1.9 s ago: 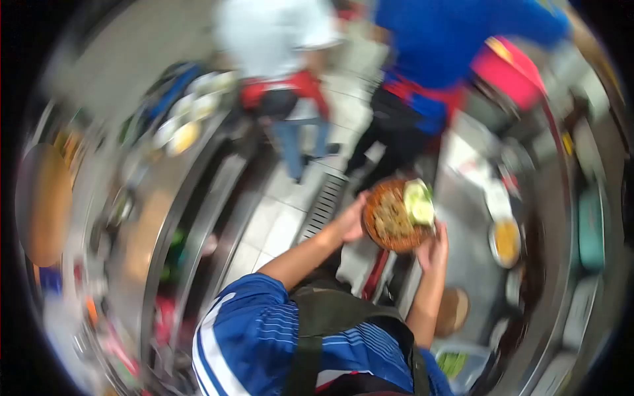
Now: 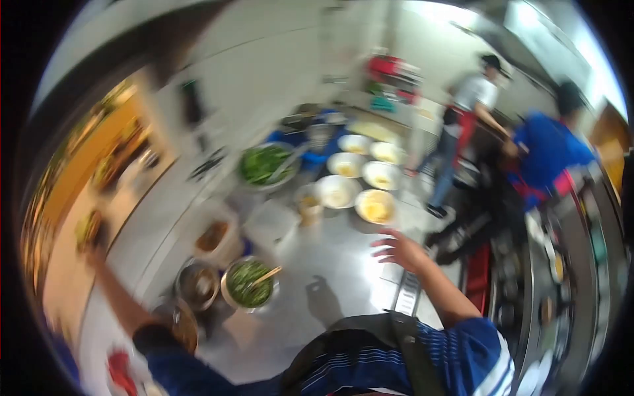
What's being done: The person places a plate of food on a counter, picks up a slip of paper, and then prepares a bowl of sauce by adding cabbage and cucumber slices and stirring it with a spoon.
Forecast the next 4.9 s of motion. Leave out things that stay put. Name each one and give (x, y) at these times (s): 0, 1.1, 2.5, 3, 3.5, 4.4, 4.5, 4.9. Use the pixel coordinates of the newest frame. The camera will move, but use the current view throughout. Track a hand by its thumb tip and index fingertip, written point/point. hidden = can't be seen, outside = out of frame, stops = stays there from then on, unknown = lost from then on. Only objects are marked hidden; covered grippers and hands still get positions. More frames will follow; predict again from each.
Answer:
shallow brown stone bowl: (540, 310) (540, 310) (544, 310) (539, 297) (541, 298) (550, 304) stops
left hand: (112, 224)/(102, 220) (491, 295)/(486, 294) (544, 283)/(546, 284) (535, 284)/(535, 281) (539, 286)/(541, 285) (547, 295)/(545, 294) (547, 295)/(547, 294) (551, 298)/(551, 297)
right hand: (394, 229)/(379, 233) (538, 299)/(531, 299) (548, 320)/(540, 325) (558, 299)/(560, 298) unknown

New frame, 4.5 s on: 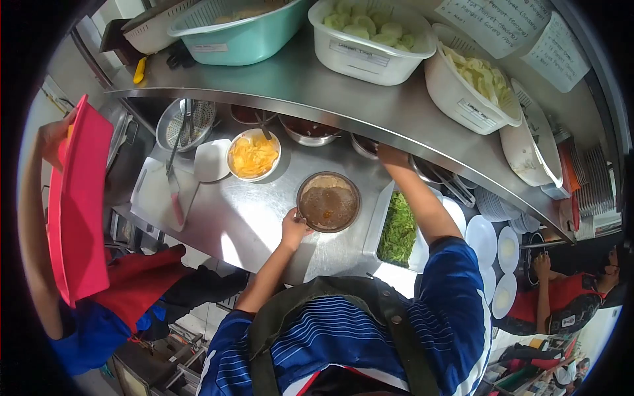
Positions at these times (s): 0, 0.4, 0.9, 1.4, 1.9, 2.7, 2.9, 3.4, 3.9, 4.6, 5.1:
shallow brown stone bowl: (328, 202) (337, 191) (337, 189) (335, 190) (323, 190) stops
long metal spoon: hidden (386, 151) (382, 150) (351, 174) (337, 187) (381, 143) (380, 143) (376, 146) (331, 191) hidden hidden
left hand: (304, 218)/(302, 209) (313, 202)/(311, 192) (314, 197)/(310, 188) (309, 197)/(306, 190) (297, 196)/(294, 189) (286, 219)/(274, 208) (285, 220)/(275, 210) (276, 219)/(267, 210) (271, 226)/(262, 217) (275, 228)/(266, 217) (270, 238)/(260, 227)
right hand: (380, 134)/(383, 123) (392, 148)/(391, 150) (390, 152)/(389, 155) (375, 182)/(372, 178) (365, 188)/(359, 182) (389, 140)/(389, 129) (385, 137)/(385, 122) (395, 156)/(389, 157) (358, 194)/(348, 188) (401, 134)/(405, 120) (413, 136)/(421, 124)

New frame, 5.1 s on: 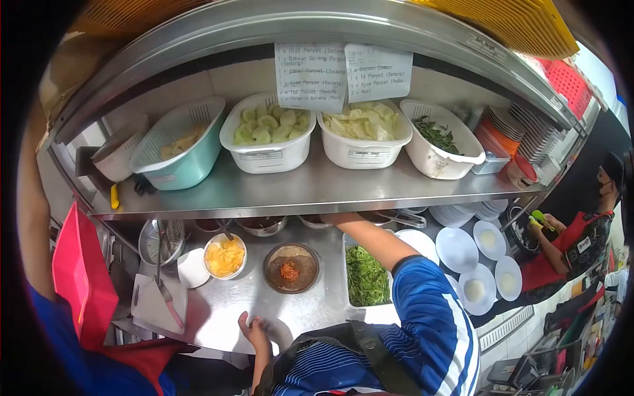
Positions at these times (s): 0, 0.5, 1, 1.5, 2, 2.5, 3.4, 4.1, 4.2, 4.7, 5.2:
shallow brown stone bowl: (291, 268) (291, 268) (291, 268) (291, 268) (291, 268) (280, 303) (280, 308) stops
long metal spoon: hidden hidden hidden hidden (343, 220) (293, 320) (290, 322) (287, 318) (283, 311) (302, 317) (285, 319)
left hand: (257, 319)/(247, 313) (257, 319)/(245, 315) (263, 323)/(252, 317) (256, 322)/(245, 316) (275, 279)/(275, 281) (266, 320)/(266, 320) (258, 326)/(256, 318) (258, 322)/(255, 311) (259, 322)/(254, 311) (278, 330)/(278, 327) (262, 327)/(262, 323)
right hand: (342, 195)/(344, 181) (339, 185)/(341, 172) (331, 188)/(328, 176) (328, 195)/(324, 183) (351, 226)/(348, 222) (306, 329)/(305, 326) (302, 331)/(300, 327) (298, 323)/(295, 320) (295, 318)/(293, 313) (316, 323)/(312, 318) (298, 324)/(296, 322)

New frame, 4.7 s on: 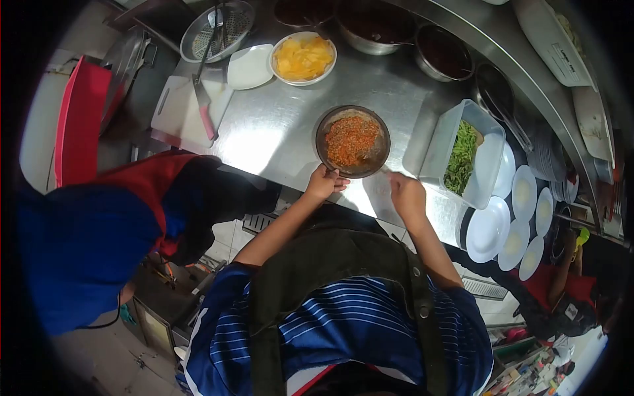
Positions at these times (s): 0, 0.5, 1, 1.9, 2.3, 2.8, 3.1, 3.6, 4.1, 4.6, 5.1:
long metal spoon: (378, 166) (356, 160) (359, 156) (377, 170) (381, 175) hidden hidden hidden hidden hidden hidden
handwritten paper order slip: hidden hidden hidden hidden hidden (144, 354) outside outside outside outside hidden
left hand: (337, 169)/(338, 165) (318, 158)/(319, 153) (311, 161)/(309, 152) (441, 86)/(431, 48) unknown
right hand: (393, 181)/(389, 173) (369, 172)/(367, 168) (369, 164)/(367, 160) (386, 178)/(381, 172) (392, 185)/(387, 177) (363, 217)/(357, 202) (280, 306)/(266, 303) (242, 366)/(234, 369) (232, 382)/(228, 387) outside outside

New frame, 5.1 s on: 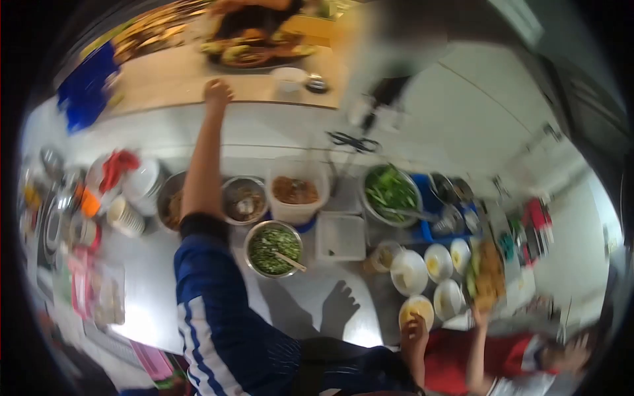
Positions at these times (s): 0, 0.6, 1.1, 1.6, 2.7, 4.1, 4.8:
left hand: (220, 81)/(221, 82) outside outside outside outside outside outside
right hand: (407, 327)/(412, 316) outside unknown

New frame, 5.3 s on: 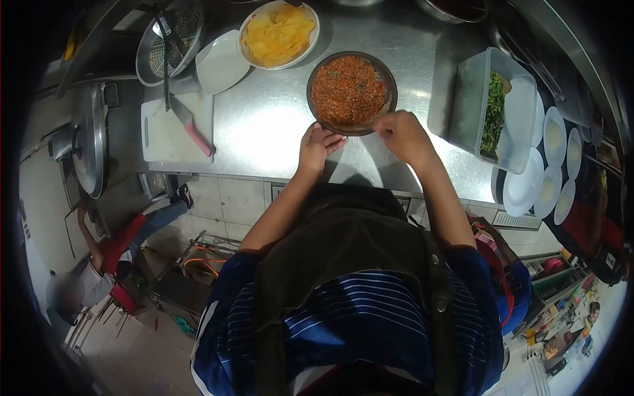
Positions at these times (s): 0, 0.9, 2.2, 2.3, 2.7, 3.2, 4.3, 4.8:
long metal spoon: (371, 124) (352, 114) (356, 126) (370, 129) (352, 114) (339, 114) (337, 110) (359, 126)
left hand: (317, 124)/(330, 124) (314, 122)/(310, 111) (317, 132)/(316, 121) (323, 139)/(322, 127) (330, 142)/(332, 130) (332, 145)/(333, 129) (325, 146)/(309, 120) (305, 129)/(299, 113)
right hand: (380, 131)/(376, 129) (374, 119)/(370, 116) (378, 128)/(373, 126) (390, 133)/(386, 131) (373, 123)/(368, 121) (348, 125)/(345, 123) (359, 118)/(355, 116) (377, 123)/(372, 122)

